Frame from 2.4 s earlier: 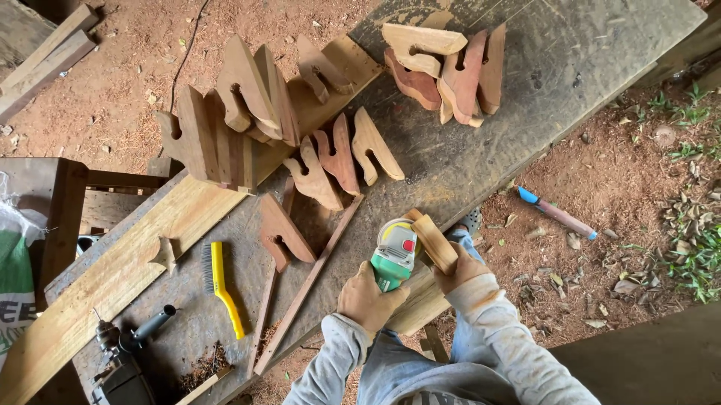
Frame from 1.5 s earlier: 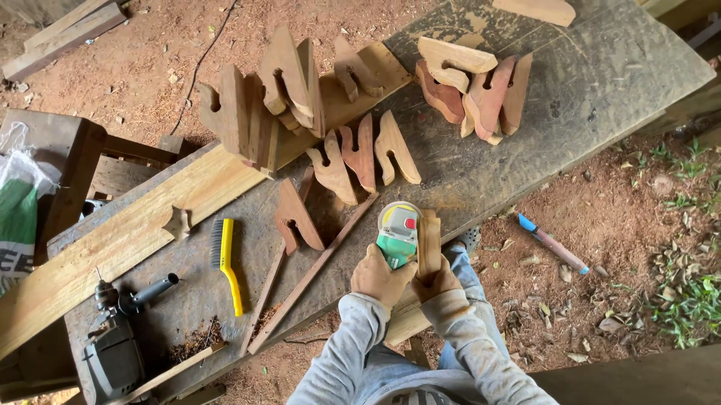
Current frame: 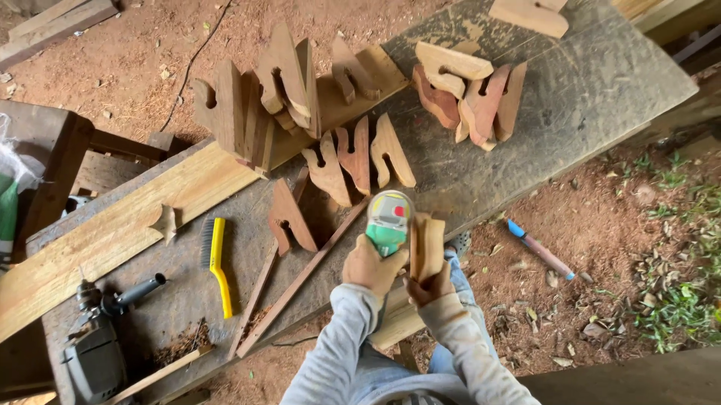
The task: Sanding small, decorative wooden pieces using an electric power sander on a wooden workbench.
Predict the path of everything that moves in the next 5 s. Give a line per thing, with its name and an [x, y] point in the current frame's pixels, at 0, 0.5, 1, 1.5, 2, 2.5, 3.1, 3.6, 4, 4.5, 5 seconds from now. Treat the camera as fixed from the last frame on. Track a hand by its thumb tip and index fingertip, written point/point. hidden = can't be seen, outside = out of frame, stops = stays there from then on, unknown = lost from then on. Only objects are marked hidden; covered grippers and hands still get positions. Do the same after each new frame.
green electric sander: [388, 227] [350, 237] [386, 242] [394, 249] [392, 252] [392, 248] [344, 284] [348, 281] [368, 259] [394, 248] [396, 248]
notched decorative wooden piece: [426, 247] [430, 237] [429, 236] [432, 238] [432, 237] [431, 237] [438, 243] [448, 258] [435, 252] stops
left hand: [406, 255]/[375, 251] [375, 260]/[348, 263] [397, 273]/[369, 263] [397, 283]/[372, 267] [392, 286]/[368, 267] [392, 284]/[369, 265] [359, 321]/[338, 301] [359, 317]/[342, 295] [381, 293]/[360, 278] [405, 282]/[377, 270] [408, 280]/[380, 269]
right hand: [399, 276]/[427, 258] [447, 256]/[452, 244] [441, 207]/[424, 205] [438, 211]/[421, 209] [439, 209]/[421, 209] [437, 209]/[421, 208] [451, 232]/[446, 216] [452, 274]/[460, 233] [458, 269]/[429, 262] [457, 259]/[436, 281] [454, 259]/[431, 275]

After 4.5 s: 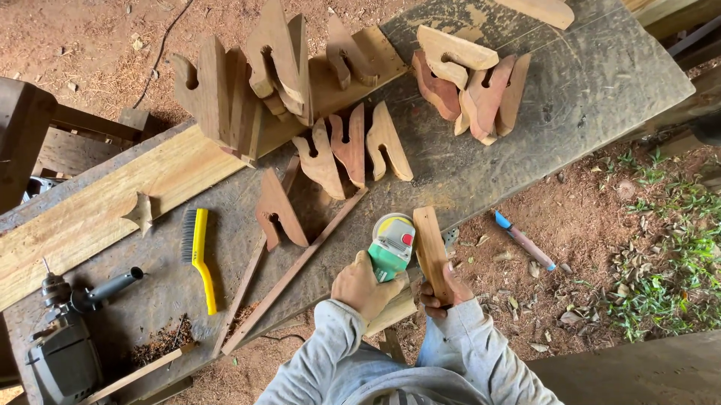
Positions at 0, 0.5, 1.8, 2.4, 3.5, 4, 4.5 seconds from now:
green electric sander: [390, 249] [391, 249] [363, 234] [389, 222] [393, 232] [393, 228] [348, 285]
notched decorative wooden piece: [431, 253] [428, 254] [461, 223] [432, 205] [428, 206] [427, 207] [448, 212]
left hand: [401, 284]/[371, 271] [404, 282]/[375, 270] [384, 265]/[352, 263] [403, 257]/[373, 248] [399, 262]/[374, 253] [402, 263]/[372, 250] [364, 322]/[339, 306]
right hand: [451, 260]/[430, 282] [450, 260]/[425, 276] [493, 215]/[500, 204] [453, 161]/[449, 159] [440, 164]/[440, 156] [436, 160]/[436, 154] [469, 187]/[474, 170]

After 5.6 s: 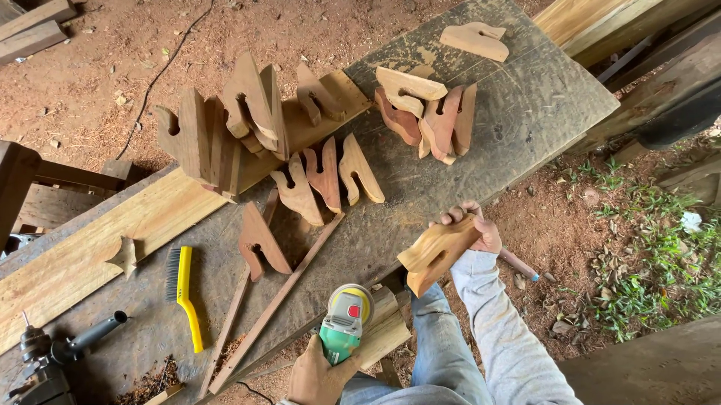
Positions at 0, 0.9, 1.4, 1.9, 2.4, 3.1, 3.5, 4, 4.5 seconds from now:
green electric sander: [344, 324] [386, 259] [411, 250] [411, 247] [408, 248] [407, 247] [409, 249] [416, 252] [415, 255]
notched decorative wooden piece: [437, 252] [431, 257] [434, 266] [435, 264] [434, 262] [427, 264] [424, 266] [434, 264] [433, 267]
left hand: [356, 360]/[331, 346] [392, 291]/[367, 279] [407, 282]/[388, 263] [408, 280]/[387, 261] [408, 282]/[385, 263] [419, 278]/[389, 267] [418, 277]/[390, 266] stops
right hand: [478, 221]/[469, 208] [459, 259]/[448, 256] [457, 261]/[442, 262] [458, 261]/[444, 265] [458, 260]/[445, 266] [449, 261]/[437, 262] [447, 262]/[434, 260] [461, 263]/[449, 262] [459, 264]/[446, 262]

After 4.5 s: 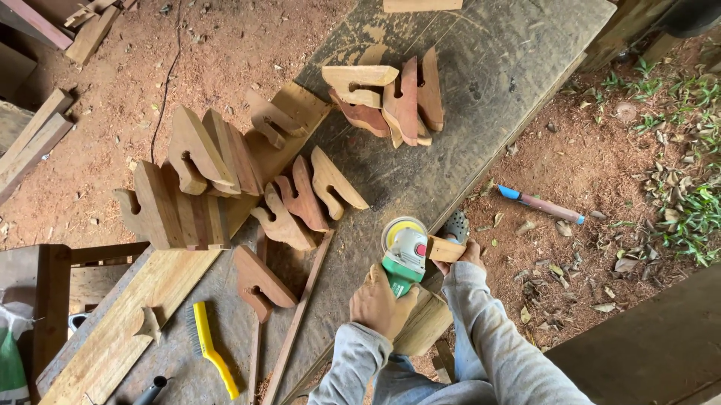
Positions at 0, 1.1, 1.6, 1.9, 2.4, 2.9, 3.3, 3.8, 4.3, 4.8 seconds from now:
green electric sander: [403, 258] [396, 253] [391, 255] [391, 257] [382, 252] [394, 256] [407, 260] [403, 258] [381, 255] [405, 258]
notched decorative wooden piece: [446, 250] [438, 252] [437, 253] [436, 254] [431, 253] [436, 254] [441, 255] [439, 254] [434, 253] [443, 257]
left hand: [412, 287]/[381, 269] [410, 283]/[386, 274] [405, 284]/[390, 272] [405, 286]/[391, 272] [399, 281]/[384, 268] [406, 286]/[380, 277] [416, 288]/[383, 272] [410, 288]/[381, 277] [398, 284]/[373, 279] [415, 286]/[384, 277]
right hand: [473, 240]/[459, 241] [468, 242]/[442, 241] [462, 241]/[446, 242] [476, 243]/[453, 242] [463, 243]/[442, 244] [469, 244]/[444, 243] [470, 241]/[452, 240] stops

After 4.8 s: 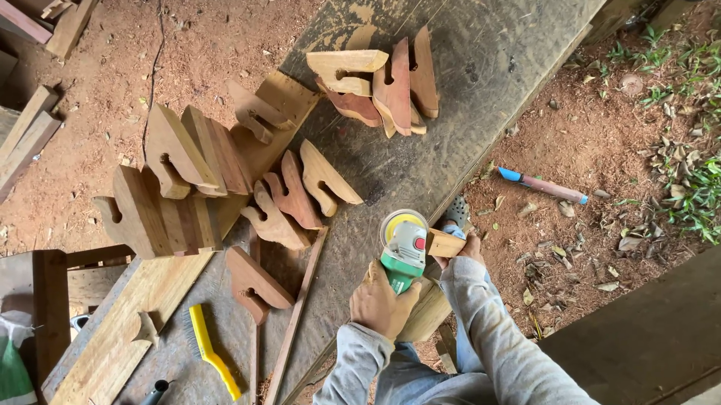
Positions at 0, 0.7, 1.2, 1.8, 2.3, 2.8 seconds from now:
green electric sander: [403, 252] [379, 249] [381, 260] [391, 249] [358, 277] [379, 355]
notched decorative wooden piece: [446, 244] [438, 245] [439, 238] [437, 241] [449, 256] [460, 273]
left hand: [415, 281]/[383, 274] [398, 280]/[376, 273] [399, 292]/[377, 285] [407, 279]/[388, 267] [380, 307]/[366, 291] [403, 395]/[390, 363]
right hand: [475, 228]/[455, 230] [464, 232]/[449, 236] [457, 228]/[440, 228] [454, 227]/[442, 228] [471, 237]/[457, 230] [487, 230]/[474, 232]

